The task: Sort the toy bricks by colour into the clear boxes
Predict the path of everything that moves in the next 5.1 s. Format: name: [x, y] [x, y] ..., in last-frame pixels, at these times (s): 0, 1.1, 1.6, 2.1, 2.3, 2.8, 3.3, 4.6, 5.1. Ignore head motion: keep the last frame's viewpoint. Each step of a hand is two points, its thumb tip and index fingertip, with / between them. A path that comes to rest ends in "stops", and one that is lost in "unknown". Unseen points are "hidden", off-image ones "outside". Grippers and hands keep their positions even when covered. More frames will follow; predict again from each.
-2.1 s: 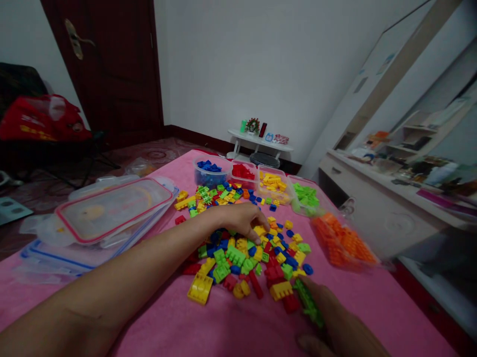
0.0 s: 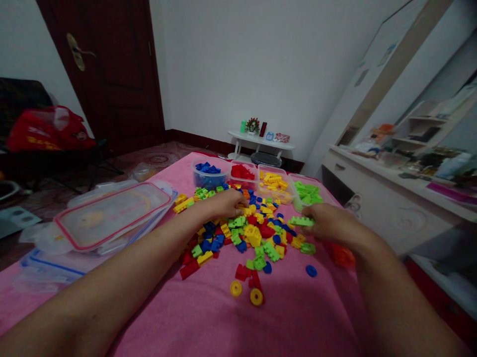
handful of green bricks: [301, 221] [281, 192] hidden hidden hidden hidden hidden hidden hidden
blue toy wheel: [311, 271] [311, 271] [311, 271] [311, 271] [306, 268] [268, 265] [278, 185] hidden hidden
left hand: [242, 213]/[247, 211] [271, 209]/[273, 199] [263, 202]/[268, 194] [241, 217]/[244, 214] [241, 224]/[242, 218] [240, 248]/[247, 243] [262, 201]/[263, 200] [224, 174]/[226, 168] [238, 177]/[243, 175]
right hand: [303, 226]/[305, 224] [272, 196]/[273, 197] unknown

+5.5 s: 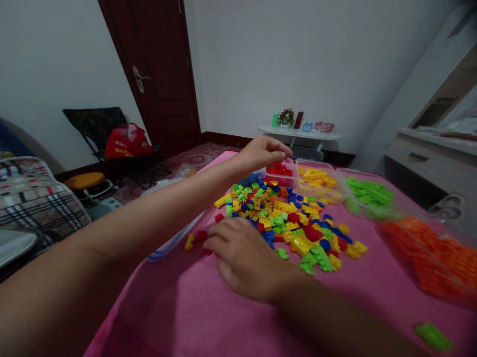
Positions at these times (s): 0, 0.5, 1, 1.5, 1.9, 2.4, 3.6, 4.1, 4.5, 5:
handful of green bricks: hidden hidden hidden hidden hidden hidden [307, 206] [298, 233] [320, 207] [309, 211]
bunch of red and yellow bricks: [198, 239] [235, 220] [264, 233] hidden hidden hidden hidden hidden hidden hidden
left hand: [286, 158]/[292, 157] [252, 159]/[256, 156] [261, 174]/[269, 171] [287, 197]/[287, 195] [314, 257]/[323, 230] [260, 193]/[264, 189] [310, 210]/[320, 183] [265, 217]/[275, 215] [267, 211]/[273, 212] [307, 196]/[313, 184]
right hand: [220, 260]/[208, 255] [218, 246]/[220, 239] [264, 237]/[263, 235] [347, 233]/[343, 226] [347, 241]/[339, 228] [325, 215]/[311, 209] [321, 186]/[301, 198] [300, 240]/[289, 228] [321, 194]/[310, 194] [313, 195]/[304, 194]

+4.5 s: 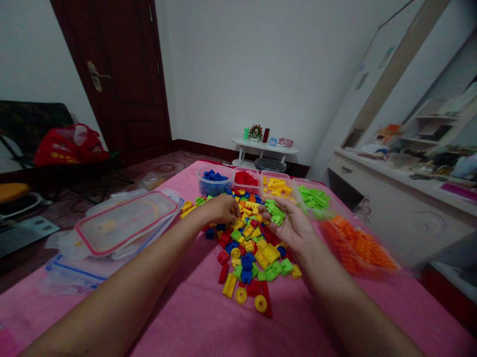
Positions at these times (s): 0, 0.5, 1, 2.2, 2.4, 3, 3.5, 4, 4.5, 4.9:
green brick: [346, 306] [346, 306] [346, 306] [336, 291] [334, 289] hidden hidden hidden hidden hidden
handful of green bricks: [274, 212] [266, 216] [319, 192] hidden hidden hidden hidden hidden hidden hidden
handful of green bricks: hidden hidden hidden hidden hidden [264, 254] [268, 215] [270, 219] [265, 224] [256, 217]
left hand: [233, 219]/[238, 219] [262, 203]/[268, 193] [255, 206]/[259, 203] [240, 199]/[242, 199] [246, 202]/[247, 202] [239, 202]/[241, 202] [238, 232]/[238, 229] [221, 197]/[226, 193] [206, 205]/[210, 203] [262, 197]/[253, 204]
right hand: [274, 201]/[267, 201] [269, 202]/[262, 201] [322, 171]/[318, 181] [337, 297]/[334, 281] [327, 291]/[326, 291] [271, 262]/[265, 249] [267, 206]/[270, 207] [268, 202]/[262, 206] [263, 205]/[256, 211] [262, 203]/[254, 207]

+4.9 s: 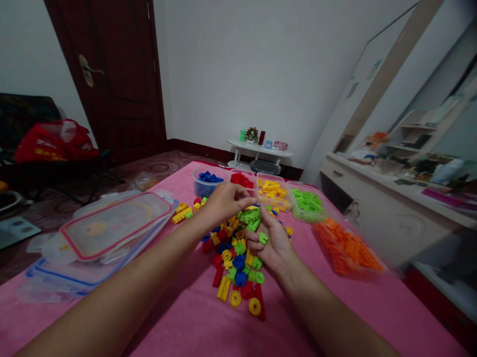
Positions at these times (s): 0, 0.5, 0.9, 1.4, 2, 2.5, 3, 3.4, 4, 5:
handful of green bricks: [251, 219] [323, 185] hidden hidden hidden hidden hidden hidden hidden hidden
small green bricks: hidden hidden hidden hidden hidden [236, 210] [239, 209] [236, 213] hidden [236, 199]
small yellow bricks: hidden hidden hidden hidden hidden hidden hidden hidden [251, 242] [273, 213]
left hand: [258, 200]/[249, 206] [252, 196]/[247, 202] [252, 216]/[252, 218] [254, 229]/[260, 225] [241, 207]/[239, 207] [239, 212]/[237, 210] [243, 193]/[249, 201] [242, 222]/[242, 218] [241, 234]/[238, 232] [251, 204]/[251, 201]
right hand: [257, 206]/[250, 210] [325, 173]/[322, 180] [284, 196]/[283, 194] [260, 231]/[258, 223] [282, 239]/[276, 237] [281, 229]/[281, 231] [267, 246]/[263, 240] [258, 242]/[255, 238] [257, 246]/[246, 237] [273, 192]/[267, 199]

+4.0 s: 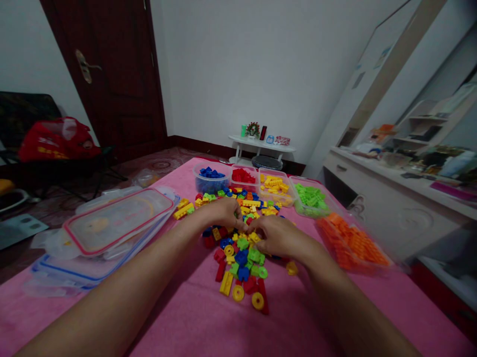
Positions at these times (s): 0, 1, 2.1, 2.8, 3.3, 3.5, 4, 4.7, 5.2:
small yellow bricks: [254, 237] [277, 209] hidden hidden hidden hidden hidden hidden hidden
left hand: [243, 229]/[240, 227] [254, 199]/[254, 196] [242, 197]/[249, 193] [242, 203]/[247, 205] [247, 207]/[252, 205] [243, 207]/[251, 209] [242, 207]/[249, 207] [239, 219]/[249, 215] [252, 199]/[253, 198]
right hand: [260, 241]/[249, 232] [277, 186]/[270, 194] [269, 209]/[264, 202] [268, 208]/[265, 209] [258, 210]/[251, 199] [264, 213]/[253, 207] [269, 211]/[262, 205] [264, 217]/[258, 211] [268, 222]/[264, 217]

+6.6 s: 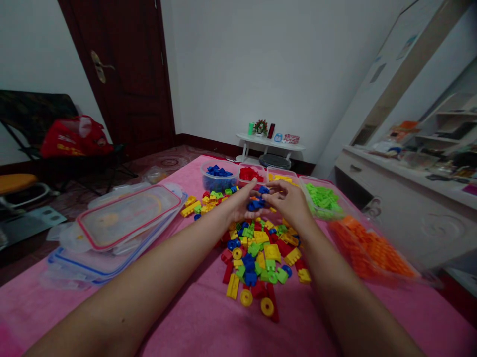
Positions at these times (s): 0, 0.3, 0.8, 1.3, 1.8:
handful of blue bricks: [257, 203] [241, 177] hidden hidden hidden
left hand: [257, 181]/[268, 196] [244, 165]/[251, 169] [232, 184]/[233, 184] [227, 208]/[231, 206] [212, 228]/[216, 225]
right hand: [265, 196]/[266, 187] [275, 185]/[275, 183] [267, 197]/[263, 198] [264, 206]/[259, 208] [262, 214]/[257, 214]

